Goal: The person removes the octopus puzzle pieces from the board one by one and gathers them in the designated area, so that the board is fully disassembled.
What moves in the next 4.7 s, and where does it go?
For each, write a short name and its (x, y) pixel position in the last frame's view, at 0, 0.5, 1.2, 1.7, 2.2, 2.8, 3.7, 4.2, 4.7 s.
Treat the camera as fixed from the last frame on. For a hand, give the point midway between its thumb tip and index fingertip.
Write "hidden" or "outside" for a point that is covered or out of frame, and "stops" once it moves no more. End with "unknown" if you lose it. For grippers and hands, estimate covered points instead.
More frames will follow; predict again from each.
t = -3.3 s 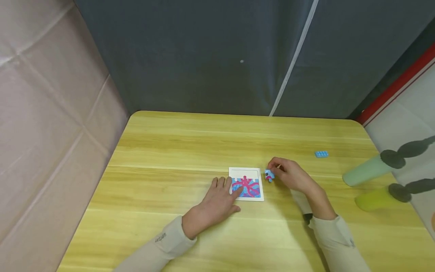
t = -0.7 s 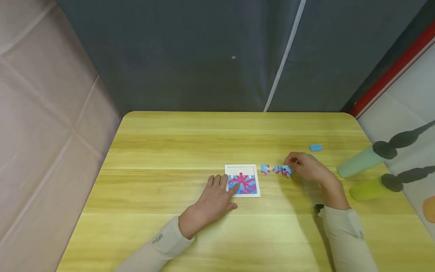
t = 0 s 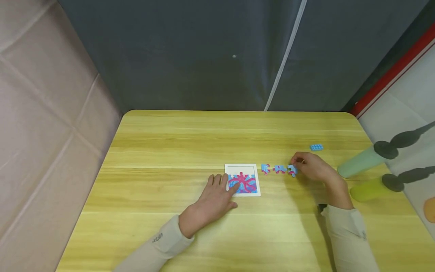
right hand: (294, 165) (296, 164) (296, 164) (288, 161) (282, 162) (271, 166) (259, 172) (250, 177) (242, 178)

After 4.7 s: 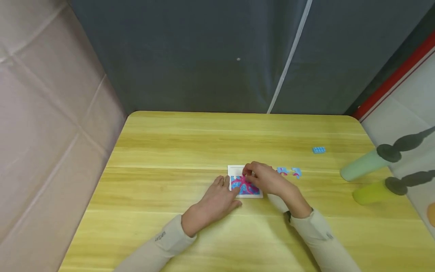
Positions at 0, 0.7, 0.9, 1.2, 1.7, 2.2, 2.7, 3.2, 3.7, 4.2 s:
blue edge puzzle piece with pink tentacle: (235, 180) (235, 180) (235, 180) (235, 180) (235, 181) (237, 181) (242, 177) (247, 178) (251, 179) (254, 180)
right hand: (244, 179) (241, 181) (241, 181) (241, 181) (240, 181) (240, 178) (245, 175) (251, 175) (255, 177) (258, 177)

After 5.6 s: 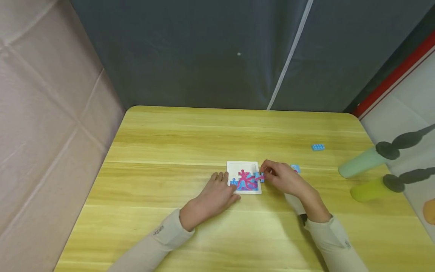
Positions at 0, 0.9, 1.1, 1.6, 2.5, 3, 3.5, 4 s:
blue edge puzzle piece with pink tentacle: (260, 178) (267, 179) (267, 179) (268, 180) (269, 181) (268, 182) hidden hidden
right hand: (264, 175) (271, 177) (272, 177) (273, 178) (272, 179) (265, 176) (255, 175) (250, 174)

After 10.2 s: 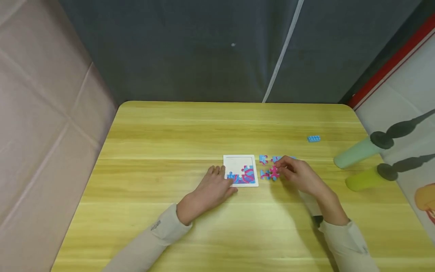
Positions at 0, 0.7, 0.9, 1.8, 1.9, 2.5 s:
right hand: (279, 170) (284, 172) (284, 172) (282, 174) (281, 173) (267, 171)

